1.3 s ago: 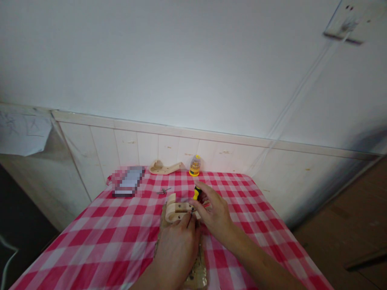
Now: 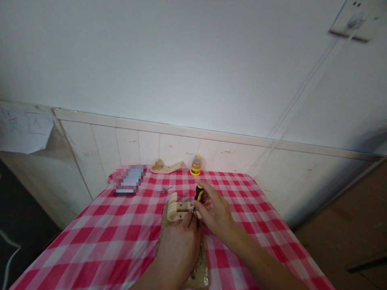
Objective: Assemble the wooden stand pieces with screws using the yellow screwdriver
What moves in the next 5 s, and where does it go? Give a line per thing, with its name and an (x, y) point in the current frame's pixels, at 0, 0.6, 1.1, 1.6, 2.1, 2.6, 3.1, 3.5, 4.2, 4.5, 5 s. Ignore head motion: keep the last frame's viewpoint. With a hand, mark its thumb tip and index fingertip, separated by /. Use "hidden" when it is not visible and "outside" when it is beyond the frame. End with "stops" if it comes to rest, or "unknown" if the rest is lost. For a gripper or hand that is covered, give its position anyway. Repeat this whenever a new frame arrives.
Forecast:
left hand: (196, 225)/(201, 219) (196, 224)/(200, 218) (196, 223)/(200, 219) (196, 225)/(201, 218) (197, 224)/(200, 220) (196, 224)/(200, 223) (197, 224)/(200, 223) (197, 224)/(199, 220) (189, 230)/(197, 220) (186, 231)/(193, 223) (186, 232)/(193, 225)

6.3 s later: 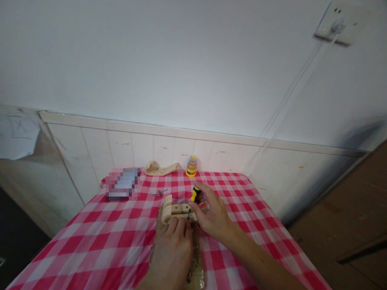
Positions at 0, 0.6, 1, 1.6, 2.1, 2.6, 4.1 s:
yellow and black screwdriver: (195, 196) (195, 196) (195, 197) (196, 197) (217, 175) (220, 189) (216, 192)
curved wooden stand piece: (179, 217) (179, 216) (179, 217) (180, 217) (188, 220) stops
left hand: (184, 234)/(189, 227) (185, 234)/(189, 227) (185, 234)/(189, 229) (186, 234)/(189, 228) (174, 206)/(174, 208) (153, 182)/(158, 179) (172, 186)/(170, 189)
right hand: (193, 201)/(192, 182) (193, 202)/(192, 183) (195, 202)/(194, 183) (193, 201)/(194, 183) (214, 174)/(222, 165) (219, 185)/(223, 180) (216, 186)/(220, 181)

